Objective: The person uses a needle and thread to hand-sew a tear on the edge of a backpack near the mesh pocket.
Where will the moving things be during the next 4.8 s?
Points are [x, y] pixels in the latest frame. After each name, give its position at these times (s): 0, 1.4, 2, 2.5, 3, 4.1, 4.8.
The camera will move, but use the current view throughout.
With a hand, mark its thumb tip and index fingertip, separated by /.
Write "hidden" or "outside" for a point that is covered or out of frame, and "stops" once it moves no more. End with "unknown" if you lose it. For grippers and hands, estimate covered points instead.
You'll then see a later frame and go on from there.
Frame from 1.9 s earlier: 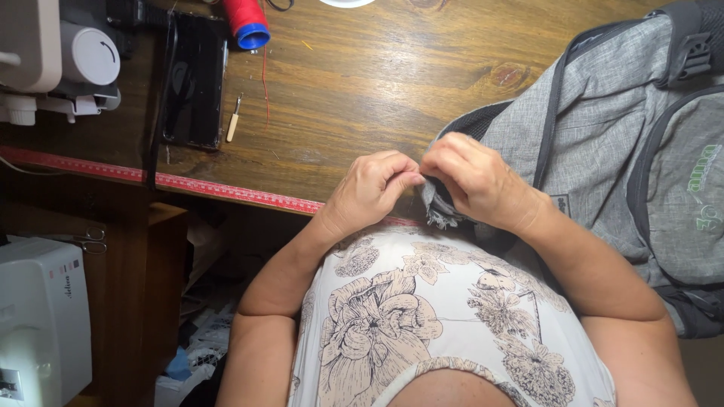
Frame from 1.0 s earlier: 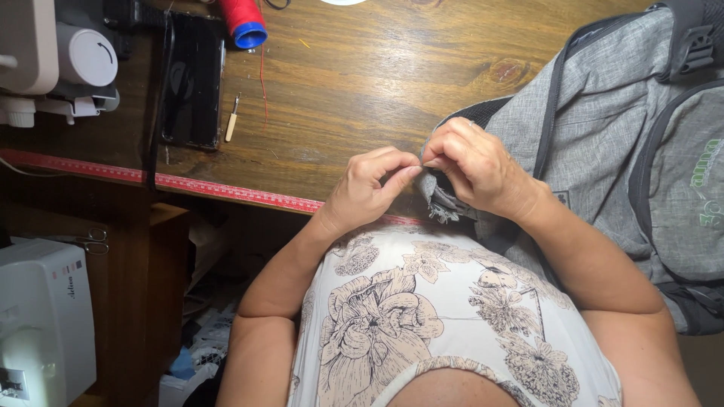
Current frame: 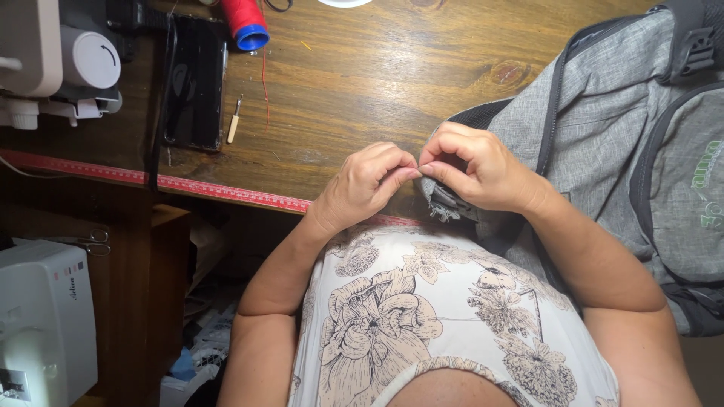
left hand: [416, 169]/[414, 173] [420, 168]/[427, 169] [419, 163]/[426, 169] [420, 166]/[426, 170] [418, 164]/[422, 167] [396, 170]/[400, 182] [406, 173]/[404, 187]
right hand: [421, 165]/[425, 165] [430, 158]/[433, 164] [436, 166]/[436, 161] [432, 156]/[429, 160] [436, 148]/[438, 159] [454, 142]/[456, 152] [440, 154]/[441, 165]

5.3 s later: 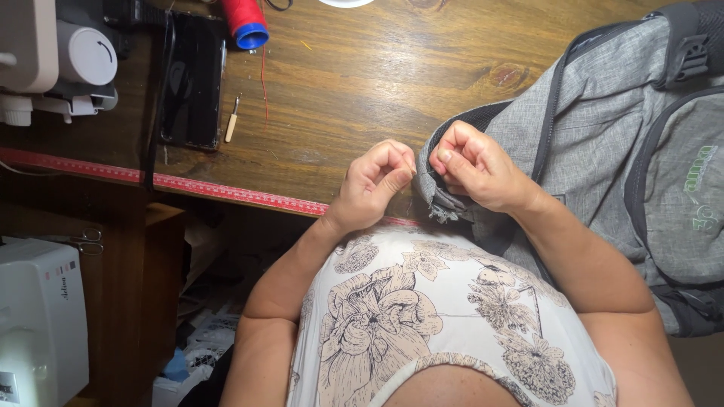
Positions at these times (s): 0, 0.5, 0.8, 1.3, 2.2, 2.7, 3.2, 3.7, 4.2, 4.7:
left hand: [409, 167]/[405, 180] [412, 181]/[413, 178] [424, 165]/[432, 166] [413, 166]/[414, 164] [416, 161]/[418, 168] [415, 161]/[418, 164] [410, 155]/[419, 165] [414, 152]/[422, 163] stops
right hand: [441, 155]/[440, 166] [448, 157]/[447, 161] [421, 156]/[421, 159] [420, 153]/[424, 161] [425, 160]/[427, 165] [424, 165]/[430, 169] [426, 157]/[427, 163] stops

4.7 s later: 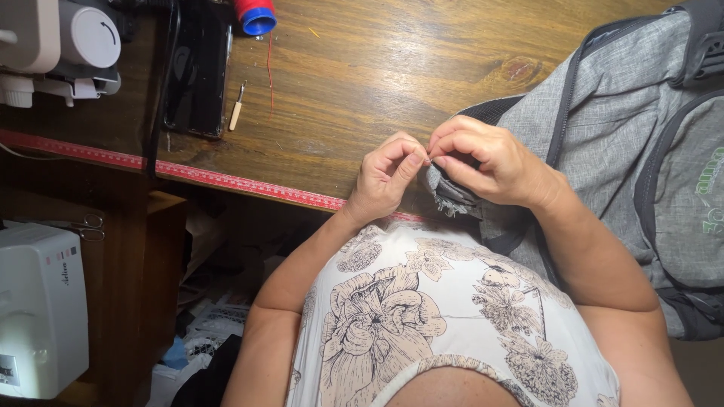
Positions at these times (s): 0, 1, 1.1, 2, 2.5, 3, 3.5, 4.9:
grey backpack: [624, 161] [627, 158] [628, 159] [626, 159] [626, 158] [636, 161] [636, 161] [660, 117]
left hand: [420, 150]/[430, 162] [426, 150]/[433, 163] [425, 151]/[433, 163] [421, 150]/[427, 159] [417, 150]/[426, 161] [416, 158]/[422, 163] [407, 170]/[405, 158] [486, 148]/[475, 166]
right hand: [435, 153]/[434, 158] [435, 161]/[433, 154] [432, 158]/[432, 155] [432, 163]/[439, 152] [432, 153]/[430, 154] [453, 140]/[454, 150] [507, 131]/[511, 136] [513, 130]/[499, 99]

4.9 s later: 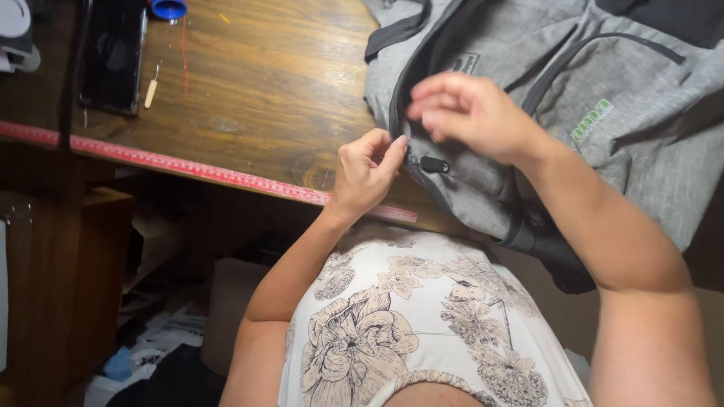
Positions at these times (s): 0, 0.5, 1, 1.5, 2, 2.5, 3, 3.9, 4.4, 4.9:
grey backpack: [554, 113] [543, 116] [524, 111] [517, 112] [527, 113] [544, 111] [566, 97] [589, 142] [608, 172] [597, 190]
left hand: [404, 140]/[396, 158] [397, 128]/[400, 139] [395, 111]/[378, 116] [430, 126]/[430, 122] [458, 203]/[454, 177] [484, 205]/[473, 186] [505, 194]/[553, 148] [401, 131]/[424, 79] [435, 163]/[451, 133] [432, 175]/[444, 144]
right hand: [423, 121]/[411, 95] [429, 162]/[433, 159] [453, 174]/[458, 156] [439, 172]/[444, 162] [468, 197]/[469, 195] [486, 210]/[503, 199] [546, 171]/[543, 164] [448, 185]/[447, 155] [476, 189]/[507, 163] [460, 171]/[465, 169]

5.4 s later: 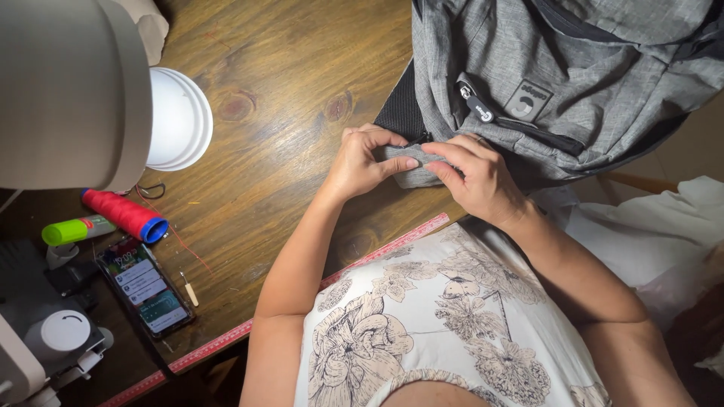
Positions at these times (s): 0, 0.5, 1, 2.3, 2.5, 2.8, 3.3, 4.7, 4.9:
grey backpack: [554, 79] [552, 85] [558, 72] [577, 20] stops
crocheted doll pincushion: hidden hidden hidden [362, 32] [353, 97] [366, 102] [361, 101] [355, 112] [365, 111]
left hand: [415, 163]/[406, 148] [418, 168]/[414, 150] [413, 169]/[413, 163] [383, 137]/[310, 88] [380, 127]/[325, 86] [389, 132]/[363, 107] [359, 124]/[342, 95] [382, 130]/[347, 83] [388, 135]/[345, 78]
right hand: [429, 159]/[424, 147] [427, 161]/[426, 157] [421, 164]/[420, 159] [380, 56]/outside [362, 127]/[348, 67] [373, 118]/[366, 82] [374, 119]/[373, 78] [355, 99]/[351, 83] [361, 98]/[355, 89]

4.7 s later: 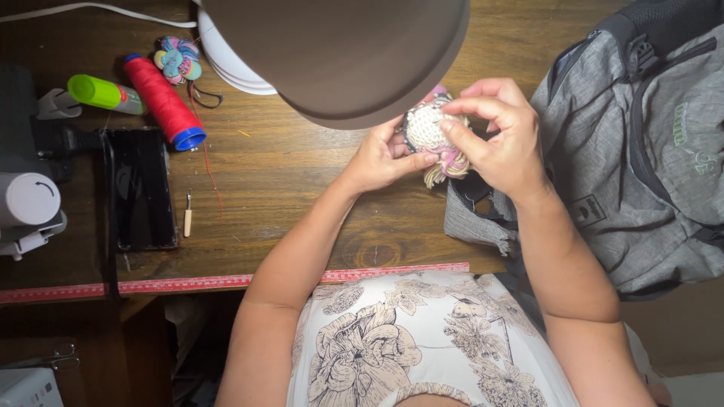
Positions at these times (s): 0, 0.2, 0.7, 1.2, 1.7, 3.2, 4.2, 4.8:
crocheted doll pincushion: [432, 132] [439, 136] [439, 140] [449, 145] [433, 148] stops
multicolored flower pincushion: [178, 59] [178, 59] [178, 59] [178, 59] [198, 46] [432, 53] [430, 53] [431, 38]
sewing needle: hidden [445, 114] [442, 109] hidden hidden [459, 49] [436, 52] [441, 59]
left hand: [441, 160]/[429, 100] [446, 167]/[436, 98] [432, 160]/[439, 106] [445, 168]/[448, 108] [226, 63]/[170, 28] [335, 84]/[324, 59] [315, 115]/[299, 84] [400, 61]/[371, 17]
right hand: [444, 124]/[449, 109] [445, 125]/[445, 114] [444, 106]/[446, 112] [467, 65]/[471, 72] [430, 97]/[442, 88] [464, 32]/[471, 29] [442, 38]/[453, 32] [446, 54]/[457, 28]

